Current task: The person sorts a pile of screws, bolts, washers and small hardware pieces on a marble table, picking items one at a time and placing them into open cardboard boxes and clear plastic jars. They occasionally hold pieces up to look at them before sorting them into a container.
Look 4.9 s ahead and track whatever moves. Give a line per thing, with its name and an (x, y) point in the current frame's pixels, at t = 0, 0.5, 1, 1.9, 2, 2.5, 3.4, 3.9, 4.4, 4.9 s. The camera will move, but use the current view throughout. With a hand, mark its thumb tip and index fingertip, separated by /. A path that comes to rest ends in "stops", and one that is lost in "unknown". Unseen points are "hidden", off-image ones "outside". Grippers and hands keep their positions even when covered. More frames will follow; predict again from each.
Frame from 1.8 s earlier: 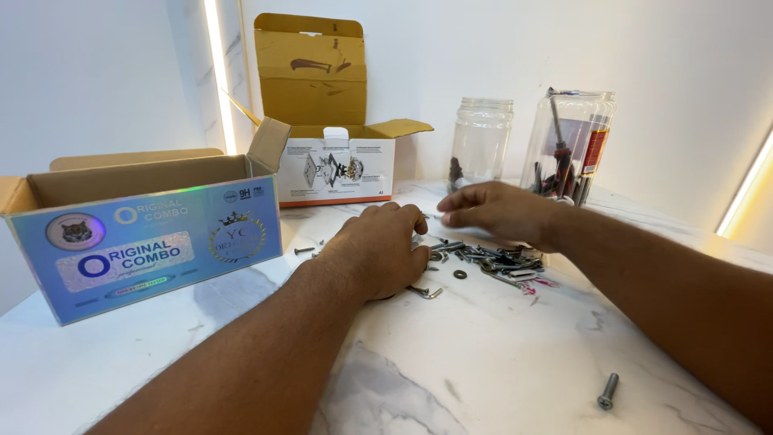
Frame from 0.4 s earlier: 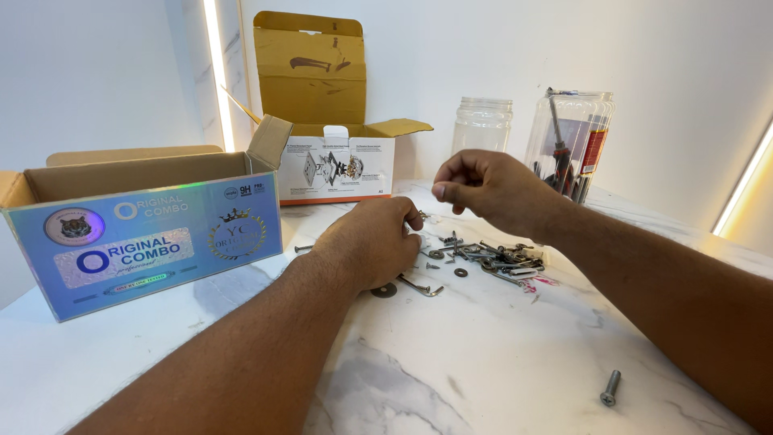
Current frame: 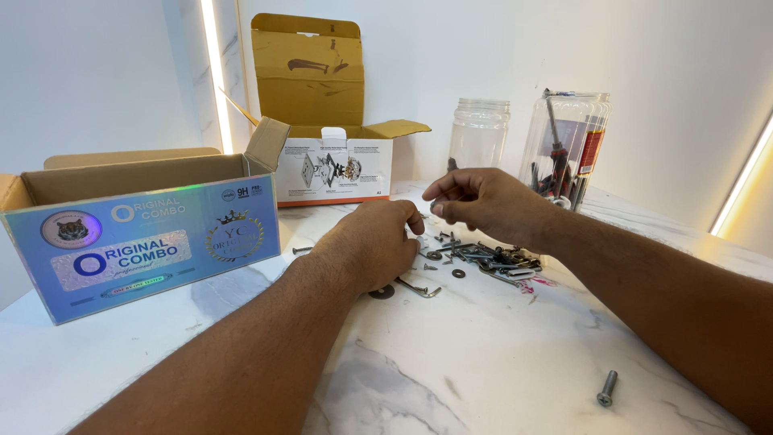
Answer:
left hand: (413, 244)/(413, 237) (416, 247)/(418, 239) (421, 249)/(420, 240) (420, 251)/(418, 239) (423, 250)/(418, 241) (423, 251)/(417, 240) (423, 249)/(419, 245) (425, 214)/(423, 206) (426, 223)/(410, 222) (425, 257)/(407, 255)
right hand: (437, 208)/(432, 201) (462, 150)/(460, 143) (456, 167)/(452, 154) (440, 243)/(438, 234) (431, 252)/(430, 241) (454, 216)/(459, 225) (430, 251)/(425, 247) (420, 248)/(421, 251) (447, 226)/(454, 241) (442, 223)/(453, 238)

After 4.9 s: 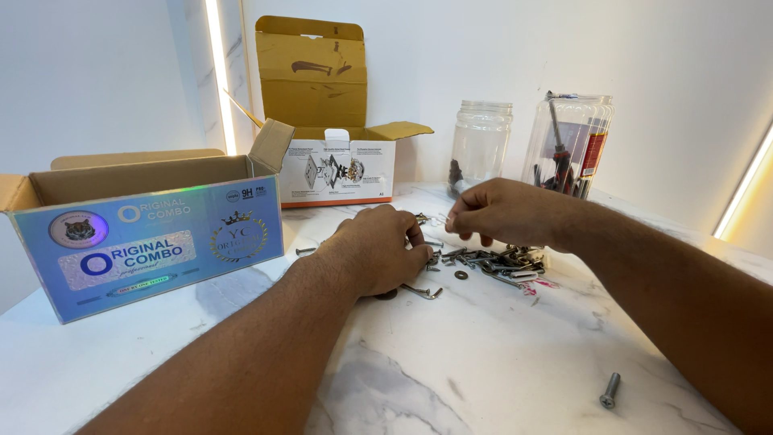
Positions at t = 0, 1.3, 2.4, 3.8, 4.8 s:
left hand: (426, 256)/(409, 255) (425, 256)/(411, 249) (432, 207)/(412, 179) (445, 215)/(426, 209) (444, 222)/(424, 222)
right hand: (443, 223)/(455, 238) (426, 199)/(420, 205) (426, 247)/(410, 228) (430, 240)/(421, 239) (436, 243)/(425, 242)

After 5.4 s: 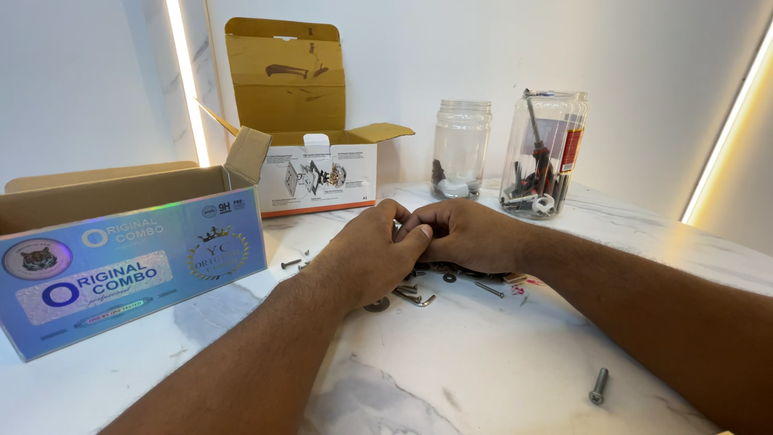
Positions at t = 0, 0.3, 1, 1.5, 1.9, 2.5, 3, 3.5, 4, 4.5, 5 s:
yellow plastic knob: hidden hidden (385, 193) (400, 251) stops
small metal washer: hidden hidden (425, 218) (428, 198) (430, 179) (408, 173) (414, 168) (407, 190) hidden hidden hidden
left hand: (426, 230)/(405, 233) (421, 230)/(403, 232) (375, 178)/(368, 196) (397, 237)/(380, 245) (399, 234)/(387, 236) (408, 181)/(401, 191) (395, 186)/(387, 197) (403, 201)/(395, 206) (389, 198)/(379, 210) (415, 210)/(401, 221) (421, 204)/(410, 209)
right hand: (411, 254)/(403, 254) (414, 251)/(404, 248) (419, 200)/(414, 195) (451, 245)/(456, 249) (447, 162)/(441, 157) (422, 174)/(423, 167) (428, 171)/(426, 166) (415, 186)/(416, 199) (445, 152)/(433, 159) (456, 129)/(449, 132) (422, 178)/(417, 196)

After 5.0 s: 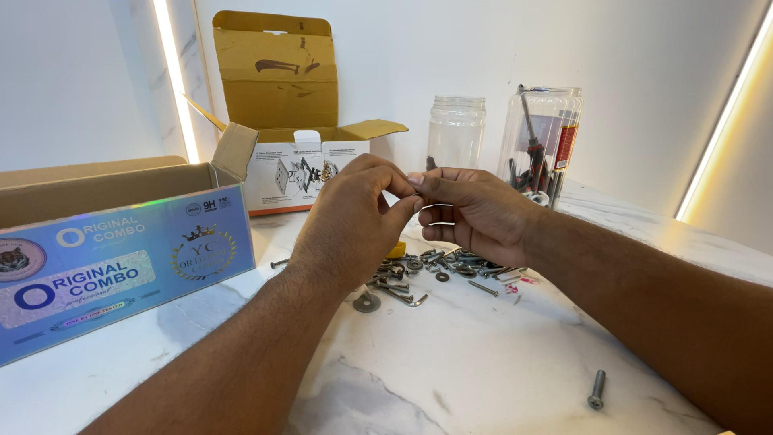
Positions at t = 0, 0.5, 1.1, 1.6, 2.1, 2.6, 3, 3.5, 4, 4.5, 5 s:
small metal washer: hidden hidden hidden hidden hidden (409, 190) (400, 188) (388, 185) hidden hidden hidden
thin metal nail: hidden hidden hidden hidden hidden hidden hidden (398, 189) (399, 192) (395, 210) (432, 229)
left hand: (417, 201)/(406, 206) (346, 170)/(336, 182) (369, 192)/(359, 197) (392, 199)/(384, 211) (396, 201)/(390, 214) (404, 200)/(395, 212) (377, 196)/(372, 212) (381, 184)/(379, 198) (388, 186)/(389, 195) (390, 205)/(382, 215) (380, 223)/(377, 228)
right hand: (419, 174)/(413, 193) (426, 174)/(417, 193) (413, 192)/(405, 209) (411, 193)/(406, 211) (411, 200)/(410, 211) (419, 184)/(412, 197) (417, 182)/(414, 184) (408, 189)/(403, 209) (401, 204)/(401, 207) (409, 208)/(398, 208) (445, 224)/(446, 229)

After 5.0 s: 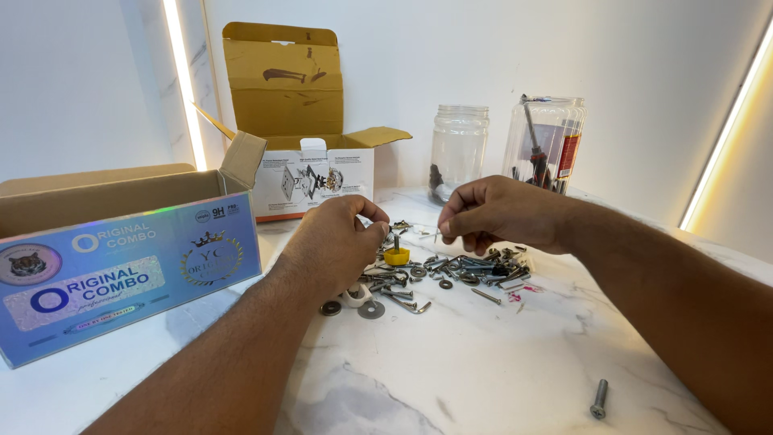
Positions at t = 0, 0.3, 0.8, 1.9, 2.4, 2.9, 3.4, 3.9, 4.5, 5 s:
yellow plastic knob: (396, 256) (396, 256) (396, 256) (407, 222) (414, 207) (415, 203) (419, 203) (453, 198) (470, 206) (451, 220)
clear jar with red label and tools: (542, 152) (542, 152) (542, 152) (542, 152) (542, 152) (542, 152) (542, 152) (542, 152) (542, 152) (557, 145)
left hand: (384, 228)/(381, 233) (390, 232)/(388, 240) (398, 240)/(391, 238) (404, 208)/(394, 224) (408, 214)/(400, 233) (407, 207)/(401, 233) (410, 212)/(398, 228) (416, 207)/(387, 269) (414, 214)/(397, 259) (415, 219)/(396, 264)
right hand: (448, 230)/(450, 234) (463, 164)/(452, 165) (453, 204)/(445, 207) (414, 233)/(405, 217) (425, 198)/(410, 197) (420, 217)/(403, 200) (421, 211)/(414, 218) (463, 187)/(450, 200) (496, 189)/(478, 216) (505, 184)/(483, 198)

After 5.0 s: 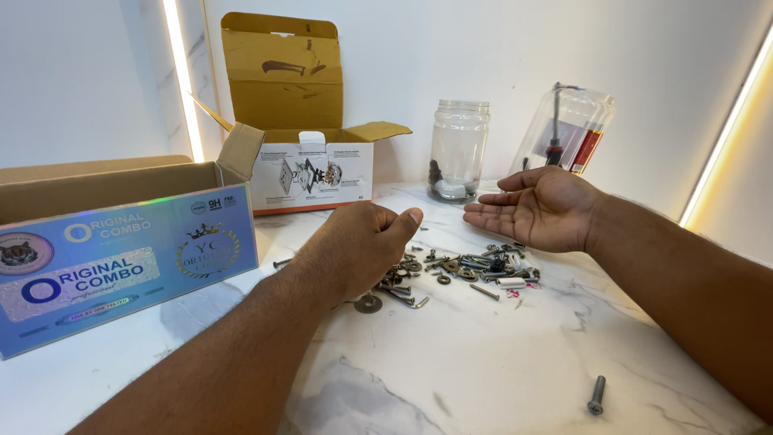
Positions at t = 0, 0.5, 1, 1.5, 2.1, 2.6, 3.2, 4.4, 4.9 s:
yellow plastic knob: (454, 216) (433, 232) (410, 249) (403, 248) (477, 98) (501, 78) (457, 171) stops
clear jar with red label and tools: (564, 140) (548, 146) stops
left hand: (418, 214)/(398, 259) (422, 219)/(407, 249) (417, 219)/(402, 256) (384, 239)/(372, 241) (388, 251)/(385, 249) (407, 251)/(403, 251) (395, 255)/(381, 250) (416, 259)/(403, 263) (427, 255)/(401, 258)
right hand: (508, 181)/(486, 194) (483, 184)/(481, 181) (404, 208)/(395, 197) (406, 254)/(388, 240) (485, 90)/(476, 93) (503, 82)/(507, 74) (427, 244)/(419, 232) (426, 253)/(429, 252) (432, 239)/(429, 236)

